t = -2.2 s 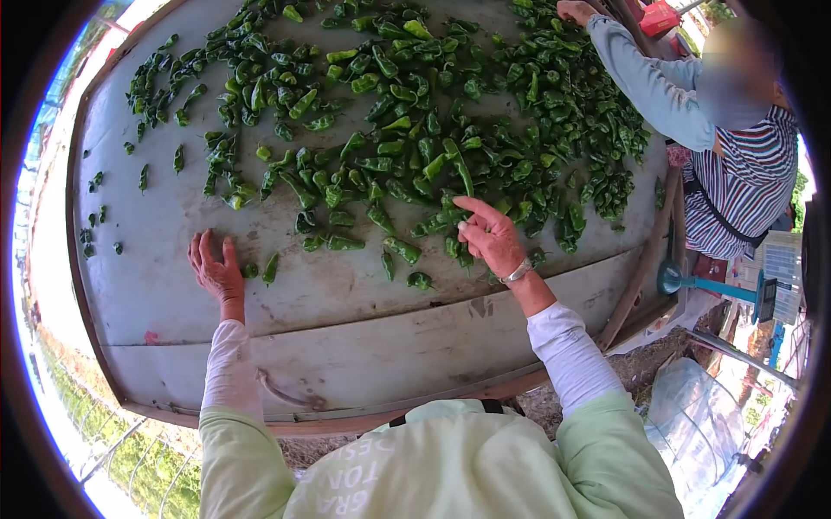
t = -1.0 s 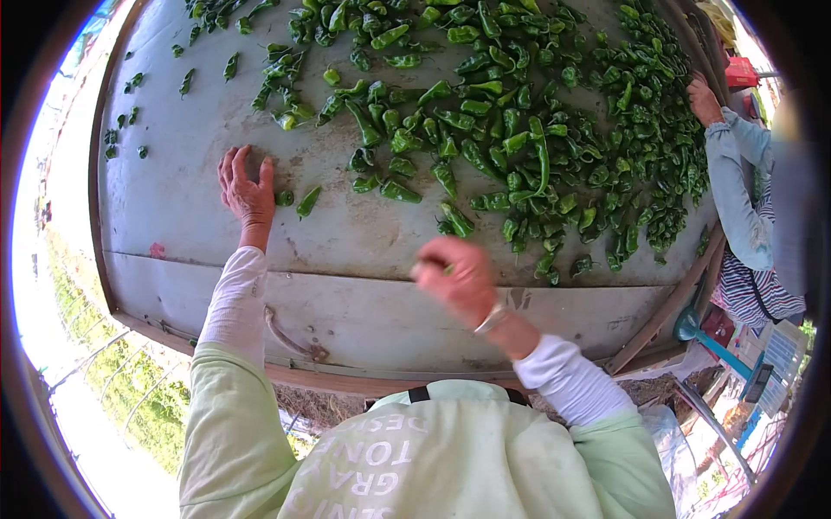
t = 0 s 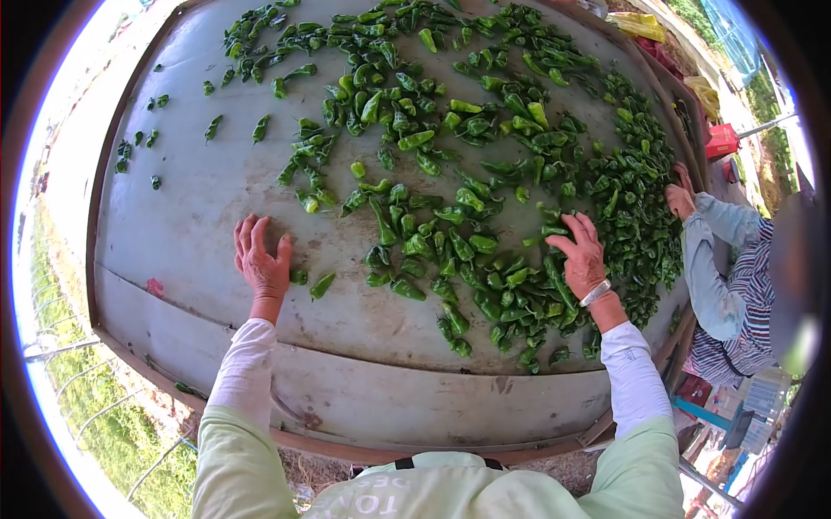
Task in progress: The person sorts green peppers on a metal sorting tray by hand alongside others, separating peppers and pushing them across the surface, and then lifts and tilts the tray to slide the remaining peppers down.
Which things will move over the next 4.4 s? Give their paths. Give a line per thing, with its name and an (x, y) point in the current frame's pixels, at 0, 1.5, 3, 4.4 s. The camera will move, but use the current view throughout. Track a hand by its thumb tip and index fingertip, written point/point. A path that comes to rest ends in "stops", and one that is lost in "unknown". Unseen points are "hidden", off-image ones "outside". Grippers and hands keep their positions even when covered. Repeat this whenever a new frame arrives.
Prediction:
small dark green pepper: hidden hidden (572, 370) (527, 483)
right hand: (572, 250)/(553, 237) (295, 184)/(280, 179) (572, 370)/(575, 351) (540, 482)/(542, 475)

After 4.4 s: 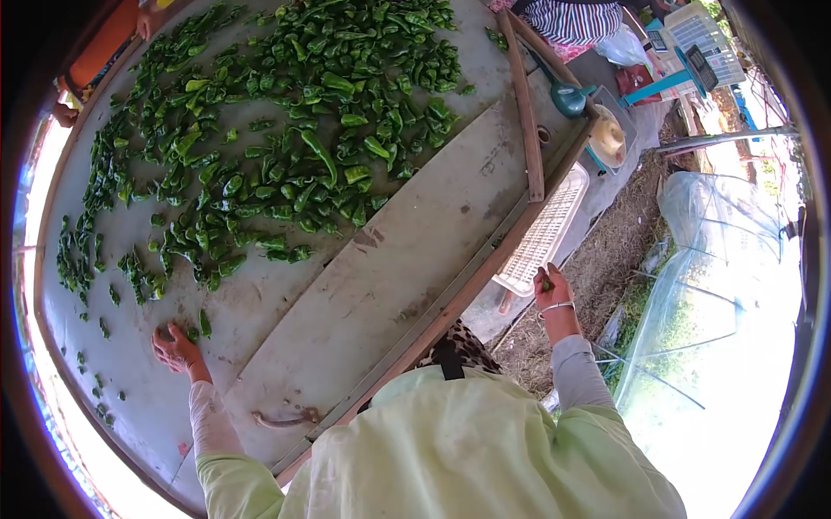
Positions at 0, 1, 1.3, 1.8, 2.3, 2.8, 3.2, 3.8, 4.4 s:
long curved green pepper: (319, 153) (319, 153) (319, 153) (319, 153) (319, 153) (319, 153) (319, 153) (283, 106) (280, 108)
green pepper: hidden hidden hidden hidden hidden (303, 116) (323, 114) hidden hidden
left hand: (169, 324)/(154, 327) (189, 302)/(165, 300) stops
right hand: (553, 268)/(549, 261) (464, 210)/(464, 190) (386, 199)/(380, 186) (281, 117)/(273, 113) (285, 139)/(275, 125) (305, 122)/(293, 109) (319, 109)/(316, 110) (332, 95)/(326, 90) (299, 82)/(292, 57)

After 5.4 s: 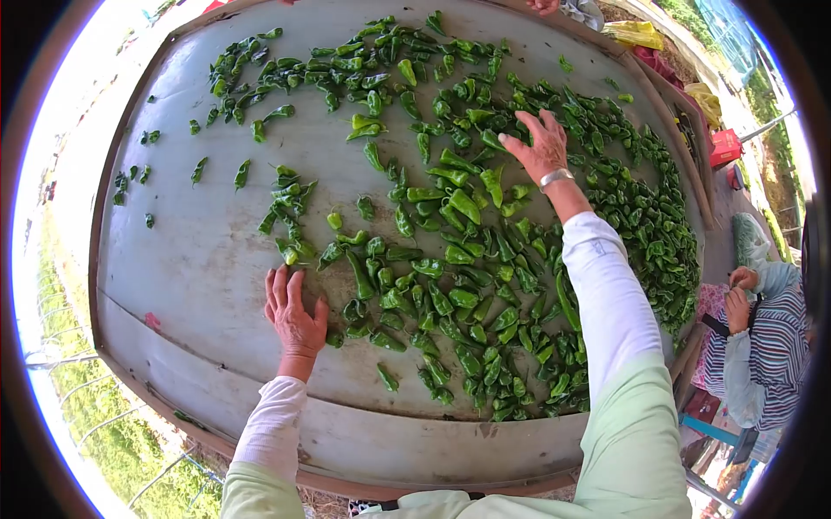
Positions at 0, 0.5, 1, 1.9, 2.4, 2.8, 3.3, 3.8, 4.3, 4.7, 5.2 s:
right hand: (502, 145)/(515, 120) (495, 190)/(493, 181) (500, 114)/(502, 96) (475, 204)/(461, 191) (481, 213)/(479, 208) (544, 223)/(539, 214) (471, 184)/(473, 174) (573, 229)/(566, 223) (551, 333)/(548, 323) (619, 276)/(617, 267) (612, 318)/(611, 306)

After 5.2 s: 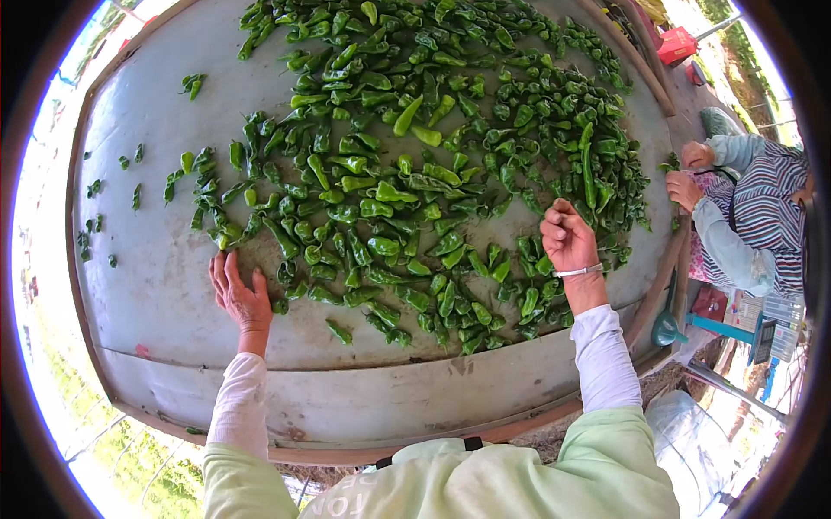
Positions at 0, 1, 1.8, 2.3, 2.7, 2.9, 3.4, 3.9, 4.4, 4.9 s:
right hand: (564, 215)/(558, 202) (492, 163)/(492, 163) (454, 307)/(444, 307) (423, 391)/(413, 384) (424, 390)/(415, 382) (424, 390)/(416, 380) (424, 387)/(416, 379) (423, 388)/(416, 381) (421, 389)/(416, 379) (416, 388)/(416, 380)

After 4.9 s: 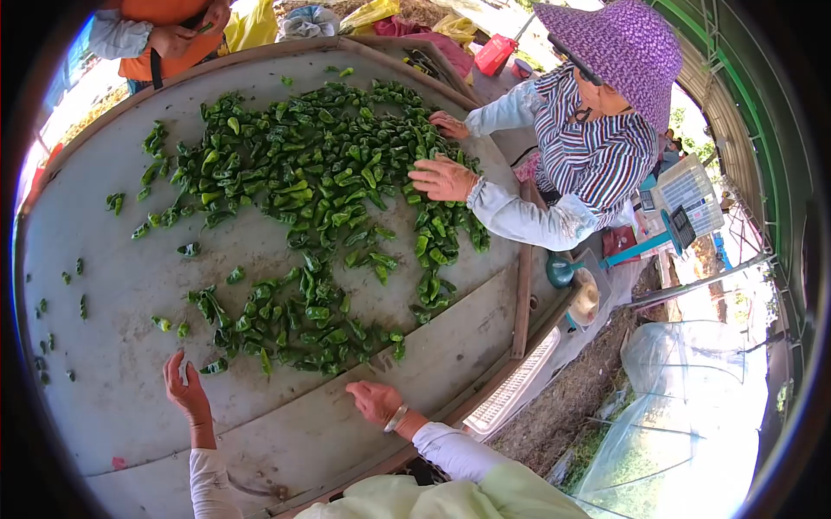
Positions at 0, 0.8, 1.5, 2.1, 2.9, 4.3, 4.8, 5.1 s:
small stubby green pepper: (183, 330) (183, 330) (190, 328) (194, 350) (261, 415) hidden hidden hidden
left hand: (188, 368)/(180, 354) (179, 349)/(174, 337) (196, 332)/(186, 319) (191, 343)/(189, 337) (267, 409)/(265, 406) (471, 454)/(460, 425) (407, 429)/(400, 409) (320, 428)/(296, 413)
right hand: (354, 399)/(349, 389) (358, 398)/(349, 389) (358, 395)/(348, 387) (358, 394)/(347, 387) (359, 398)/(353, 389) (448, 461)/(433, 440) (522, 423)/(521, 416) (515, 406)/(526, 384)

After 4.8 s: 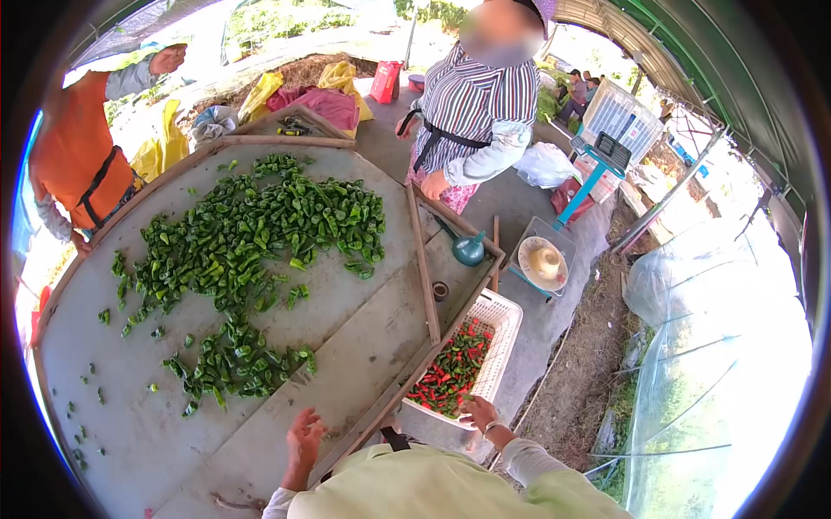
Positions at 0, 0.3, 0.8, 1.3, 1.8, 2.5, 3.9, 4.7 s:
bunch of green peppers: (238, 363) (238, 363) (238, 363) (238, 363) (238, 363) (223, 322) (215, 316) (215, 316)
left hand: (320, 424)/(313, 409) (262, 437)/(240, 426) (252, 434)/(222, 424) (249, 435)/(222, 427) (251, 434)/(222, 423) (209, 337)/(192, 320) (171, 507)/(166, 504) (201, 339)/(180, 332)
right hand: (462, 405)/(465, 398) (439, 389)/(445, 364) (309, 371)/(311, 341) (280, 401)/(277, 396) (310, 296)/(312, 279) (336, 318)/(339, 299) stops

